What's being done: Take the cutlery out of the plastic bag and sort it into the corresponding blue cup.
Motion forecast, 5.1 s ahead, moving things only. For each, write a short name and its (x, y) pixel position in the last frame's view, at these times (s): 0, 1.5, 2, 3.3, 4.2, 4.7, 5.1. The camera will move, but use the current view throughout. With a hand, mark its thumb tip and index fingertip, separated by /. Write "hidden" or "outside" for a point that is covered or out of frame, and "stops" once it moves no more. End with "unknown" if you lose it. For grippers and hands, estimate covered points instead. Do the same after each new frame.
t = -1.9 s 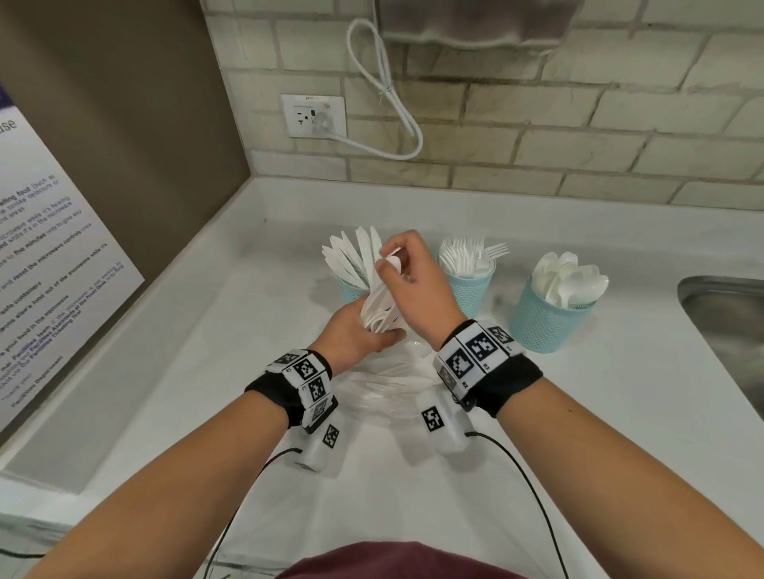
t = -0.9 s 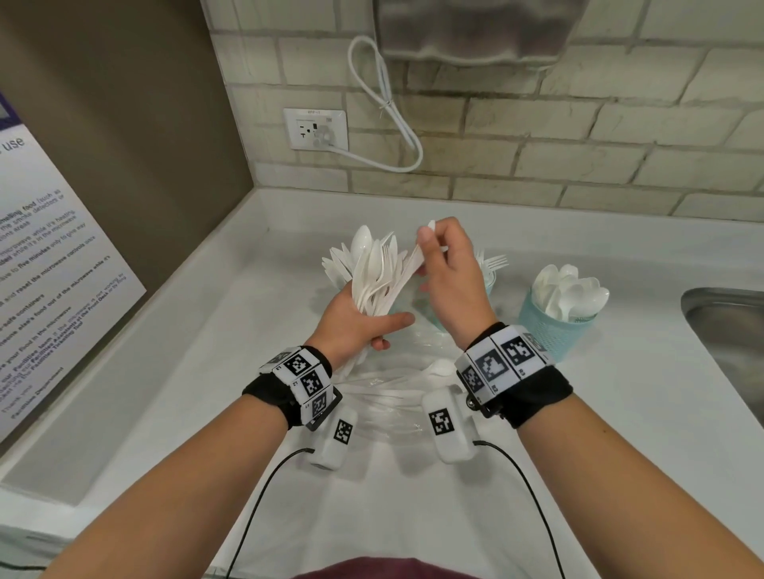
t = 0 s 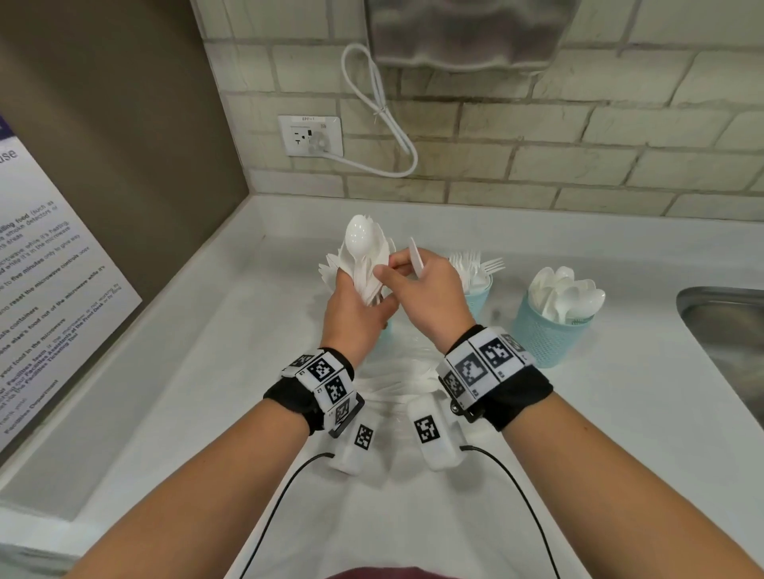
bunch of white plastic cutlery: (363, 260) (338, 260) (359, 264) (311, 251) (359, 256) (403, 248) (400, 241)
white plastic forks: hidden hidden hidden hidden (409, 232) (456, 243) (510, 220)
left hand: (395, 292)/(373, 261) (361, 273)/(360, 269) (380, 288)/(383, 290) (336, 264)/(333, 263) (387, 270)/(377, 278) (411, 255)/(426, 270) (413, 252)/(418, 259)
right hand: (379, 264)/(384, 266) (375, 236)/(387, 218) (390, 235)/(386, 242) (423, 199)/(405, 194) (379, 218)/(401, 247) (431, 251)/(438, 240) (535, 197)/(543, 185)

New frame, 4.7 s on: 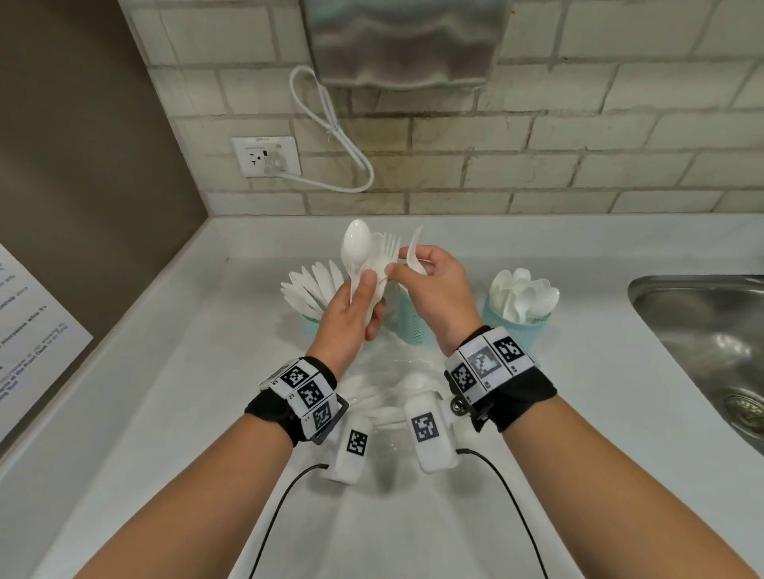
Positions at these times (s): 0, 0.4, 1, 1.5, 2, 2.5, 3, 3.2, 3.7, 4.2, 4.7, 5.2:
bunch of white plastic cutlery: (362, 263) (360, 256) (364, 263) (369, 260) (358, 261) (338, 261) (285, 252) (261, 249) (307, 253) (333, 250) (400, 254) (584, 238)
white plastic forks: (413, 254) (462, 228) (453, 257) (449, 242) hidden hidden hidden hidden hidden hidden hidden hidden
white plastic knife: hidden hidden hidden hidden hidden hidden (348, 256) (348, 231) hidden hidden hidden hidden
left hand: (369, 269)/(387, 283) (373, 266)/(378, 272) (377, 277)/(383, 279) (373, 271)/(386, 280) (355, 274)/(390, 291) (334, 274)/(367, 288) (300, 267)/(313, 269) (271, 269)/(284, 270) (303, 260)/(330, 285) (349, 260)/(367, 266) (408, 280)/(406, 274) (521, 339)/(507, 317)
right hand: (389, 264)/(396, 253) (483, 206)/(489, 194) (438, 268)/(442, 252) (445, 243)/(440, 231) (386, 236)/(385, 248) (340, 266)/(357, 254) (359, 213)/(338, 221) (361, 191)/(343, 198) (335, 247)/(321, 229) (450, 193)/(449, 169) (447, 235)/(431, 242) (552, 237)/(551, 255)

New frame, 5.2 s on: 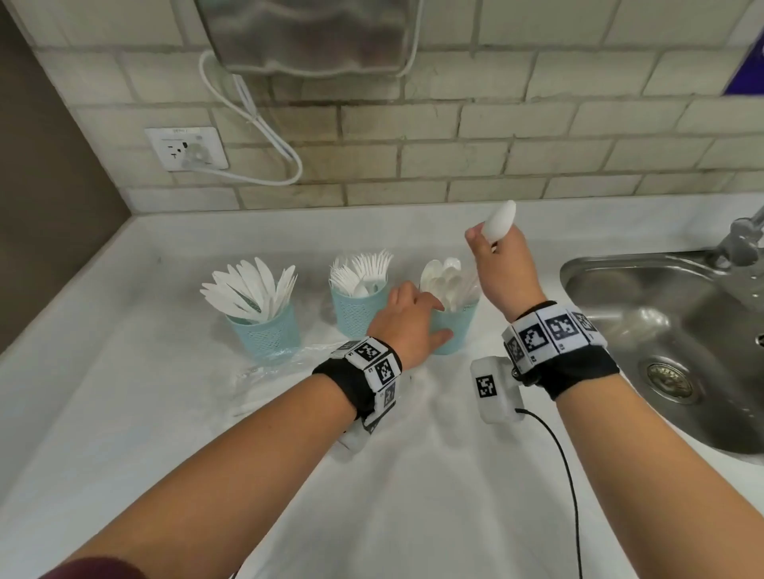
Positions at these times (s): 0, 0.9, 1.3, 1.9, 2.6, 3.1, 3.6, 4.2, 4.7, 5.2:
bunch of white plastic spoons and knives: (280, 418) (280, 418) (280, 418) (321, 420) (322, 422) (284, 348) (266, 375) (239, 320) (236, 299) (253, 301)
left hand: (448, 328)/(437, 306) (317, 388)/(337, 365) (294, 458)/(305, 384) (314, 441)/(317, 399) (319, 429)/(317, 404) (321, 360)/(314, 349) (314, 380)/(312, 375) (300, 322)/(301, 323) (301, 314)/(290, 286) (303, 312)/(289, 283)
right hand: (468, 227)/(468, 244) (347, 380)/(345, 380) (360, 411)/(350, 402) (364, 417)/(359, 375) (342, 418)/(349, 399) (305, 308)/(306, 300) (283, 311)/(283, 292) (278, 290)/(300, 278) (292, 265)/(296, 267) (278, 250)/(296, 252)

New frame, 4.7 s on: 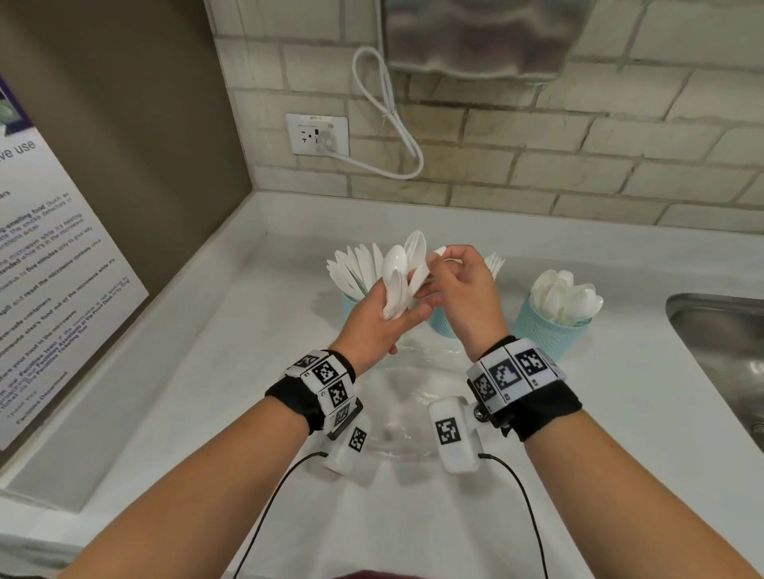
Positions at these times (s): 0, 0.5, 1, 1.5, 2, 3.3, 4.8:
bunch of white plastic spoons and knives: (401, 277) (406, 285) (406, 276) (371, 250) (354, 249) (334, 260) (392, 241)
white plastic knives: hidden hidden hidden (403, 253) (405, 239) (375, 259) hidden
left hand: (429, 302)/(420, 274) (426, 300)/(412, 271) (425, 291)/(416, 279) (383, 256)/(389, 269) (369, 253)/(369, 257) (348, 270)/(364, 269) (387, 267)/(375, 252)
right hand: (431, 254)/(434, 256) (419, 238)/(430, 243) (430, 239)/(412, 247) (422, 196)/(413, 209) (421, 201)/(412, 218) (386, 266)/(382, 254) (414, 248)/(428, 243)

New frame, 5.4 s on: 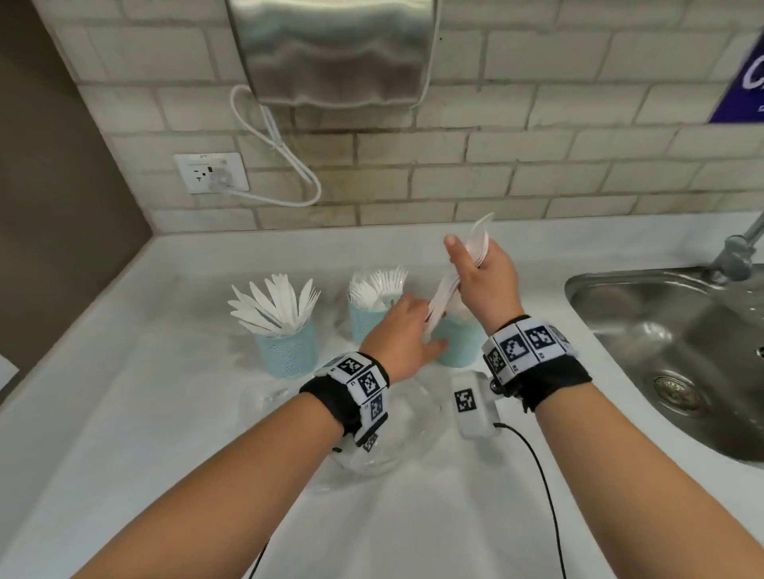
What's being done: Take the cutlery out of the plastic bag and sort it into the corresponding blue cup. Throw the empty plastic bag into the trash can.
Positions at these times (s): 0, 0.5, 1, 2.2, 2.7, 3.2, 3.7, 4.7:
clear plastic bag: (400, 427) (400, 427) (400, 427) (329, 448) (322, 432) (319, 429) (321, 417) (364, 442)
bunch of white plastic spoons and knives: (463, 265) (472, 294) hidden hidden hidden hidden hidden hidden
left hand: (445, 336)/(436, 314) (463, 322)/(453, 315) (405, 356)/(408, 344) (242, 429)/(230, 409) (214, 441)/(239, 378) (234, 434)/(219, 380) (324, 476)/(266, 348) (307, 352)/(323, 364)
right hand: (448, 237)/(459, 265) (467, 283)/(478, 294) (446, 324)/(443, 323) (434, 396)/(436, 374) (446, 400)/(416, 376) (417, 409)/(425, 361) (353, 333)/(360, 334) (390, 435)/(412, 429)

